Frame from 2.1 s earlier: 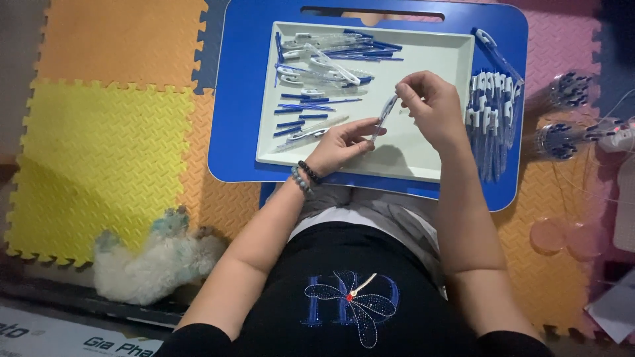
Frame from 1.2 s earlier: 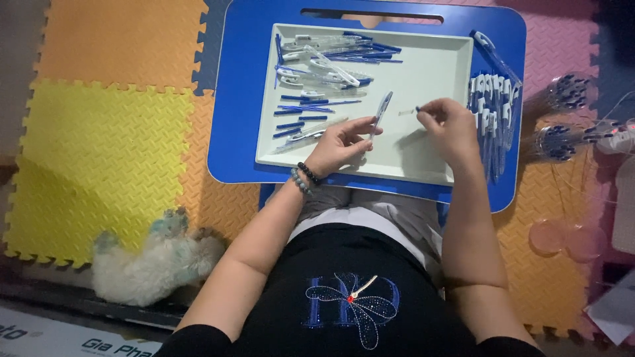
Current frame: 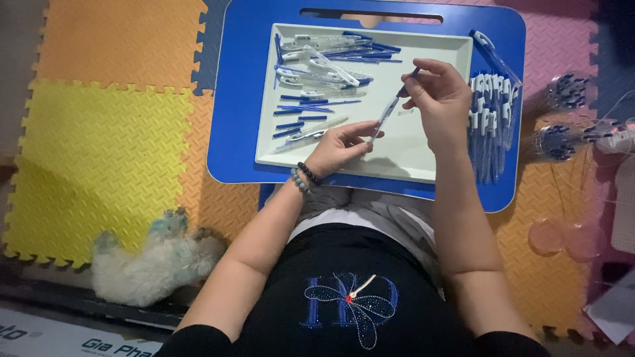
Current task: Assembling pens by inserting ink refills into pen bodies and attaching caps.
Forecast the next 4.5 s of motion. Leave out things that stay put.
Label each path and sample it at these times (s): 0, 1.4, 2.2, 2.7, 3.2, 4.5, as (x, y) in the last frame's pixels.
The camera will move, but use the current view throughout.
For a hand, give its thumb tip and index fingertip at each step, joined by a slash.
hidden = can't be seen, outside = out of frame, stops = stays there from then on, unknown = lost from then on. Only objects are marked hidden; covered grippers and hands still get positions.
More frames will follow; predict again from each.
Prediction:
short blue pen cap: (409, 81) (403, 88) (385, 94) (392, 91) (399, 96) (400, 93)
right hand: (407, 83)/(416, 62) (408, 87)/(406, 73) (386, 96)/(381, 80) (392, 91)/(392, 76) (397, 87)/(404, 78) (400, 88)/(409, 73)

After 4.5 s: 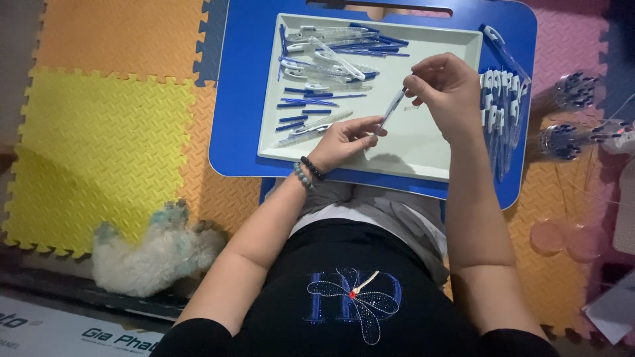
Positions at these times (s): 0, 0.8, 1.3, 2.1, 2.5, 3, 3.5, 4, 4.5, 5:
clear pen barrel with white clip: (385, 117) (383, 116) (383, 120) (383, 121) (383, 120) (384, 119) (382, 114) (521, 47) (490, 51) (528, 27)
right hand: (407, 81)/(417, 67) (404, 85)/(403, 80) (402, 87)/(404, 91) (400, 84)/(409, 96) (401, 82)/(411, 96) (403, 79)/(408, 90) (390, 95)/(397, 83) (526, 34)/outside (513, 28)/(505, 14) (531, 21)/outside

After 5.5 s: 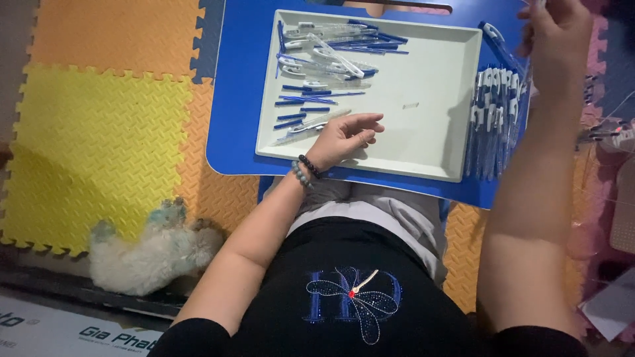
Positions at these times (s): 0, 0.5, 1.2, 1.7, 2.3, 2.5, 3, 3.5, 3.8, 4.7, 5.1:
clear pen barrel with white clip: (533, 35) (504, 31) (510, 51) stops
clear pen barrel with white clip: (336, 56) (336, 56) (336, 56) (361, 56) (378, 116) stops
small metal spring: (411, 105) (411, 105) (411, 105) (411, 105) (411, 105) (408, 109) (404, 87) hidden hidden hidden hidden
blue ink refill: (335, 94) (335, 94) (335, 94) (335, 94) (335, 94) (335, 94) (335, 94) (335, 94) (335, 94) (336, 96) (416, 63)
left hand: (372, 136)/(380, 117) (372, 137)/(380, 118) (372, 135)/(381, 124) (365, 121)/(375, 110) (373, 130)/(375, 112) stops
right hand: (534, 1)/outside (504, 29)/(510, 17) (388, 49)/(389, 46) (403, 64)/(401, 58) (406, 95)/(408, 81) (409, 103)/(410, 99) (415, 74)/(415, 72) (413, 74)/(415, 72) (406, 82)/(408, 80) (358, 94)/(359, 90) (412, 83)/(427, 58)

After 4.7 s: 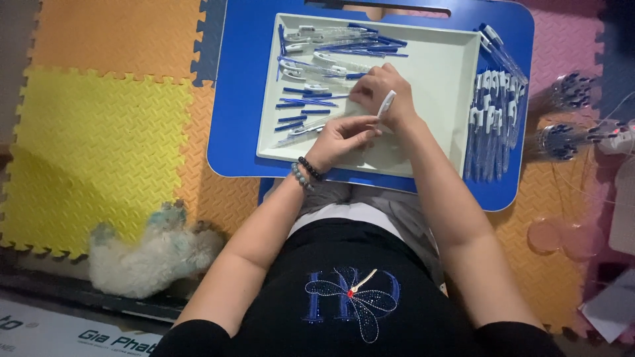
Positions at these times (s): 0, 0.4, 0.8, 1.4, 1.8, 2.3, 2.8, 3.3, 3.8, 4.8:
blue ink refill: (334, 97) (413, 65) (438, 41) (416, 56) hidden hidden hidden hidden hidden hidden
short blue pen cap: (358, 75) (358, 75) (358, 75) (358, 75) (358, 75) (358, 75) (358, 75) (358, 75) (363, 76) (391, 116)
blue ink refill: hidden hidden hidden hidden hidden (373, 54) (357, 52) (362, 56) (363, 63) (365, 81)
right hand: (356, 95)/(357, 91) (410, 85)/(423, 60) (412, 70)/(470, 16) (406, 83)/(426, 41) (419, 69)/(425, 45) (401, 66)/(399, 62) (381, 54)/(380, 51) (391, 59)/(390, 57) (376, 77)/(374, 74) (399, 105)/(400, 105)

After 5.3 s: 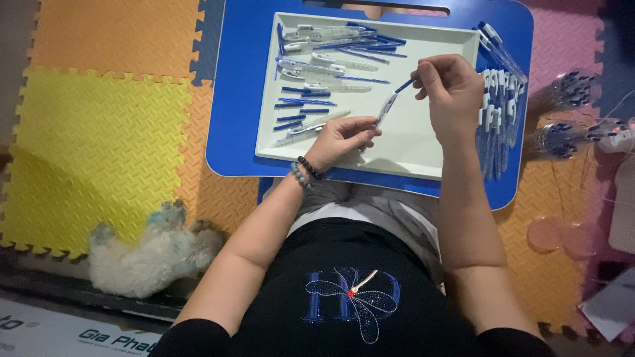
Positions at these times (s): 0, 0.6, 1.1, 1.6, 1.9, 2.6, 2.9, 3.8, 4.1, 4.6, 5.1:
clear pen barrel with white clip: (378, 122) (378, 123) (377, 123) (376, 122) (376, 122) (376, 120) (374, 120) (375, 122) (376, 120) (439, 95) (442, 91)
short blue pen cap: (406, 85) (405, 86) (406, 88) (398, 89) (399, 90) hidden hidden hidden hidden (459, 55) (458, 56)
right hand: (421, 65)/(423, 65) (411, 67)/(420, 64) (407, 72)/(413, 70) (398, 76)/(404, 71) (398, 75)/(411, 72) (395, 81)/(407, 84) (394, 83)/(406, 89) (396, 85)/(402, 93) (397, 83)/(401, 91) (443, 76)/(456, 53) (452, 68)/(454, 51)

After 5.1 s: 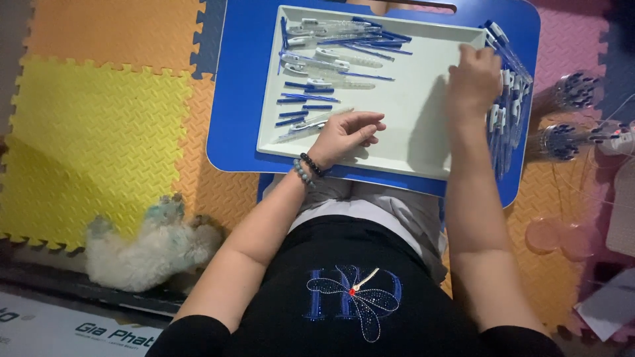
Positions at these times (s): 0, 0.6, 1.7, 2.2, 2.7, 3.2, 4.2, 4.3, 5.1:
clear pen barrel with white clip: (339, 83) (363, 85) (362, 108) (367, 107) (372, 108) (375, 112) stops
blue ink refill: (367, 75) (367, 75) (367, 75) (367, 75) (367, 75) (367, 75) (381, 97) (402, 67) (411, 46)
left hand: (372, 132)/(380, 117) (366, 120)/(371, 105) (359, 121)/(369, 118) (366, 122)/(375, 109) (371, 125)/(377, 112) (372, 128)/(380, 117) (368, 128)/(374, 110) stops
right hand: (455, 69)/(456, 51) (390, 99)/(390, 95) (332, 85)/(332, 81) (389, 55)/(387, 52) (385, 64)/(384, 64) (387, 74)/(384, 72) (396, 69)/(398, 59) (404, 64)/(415, 29) (406, 47)/(438, 1)

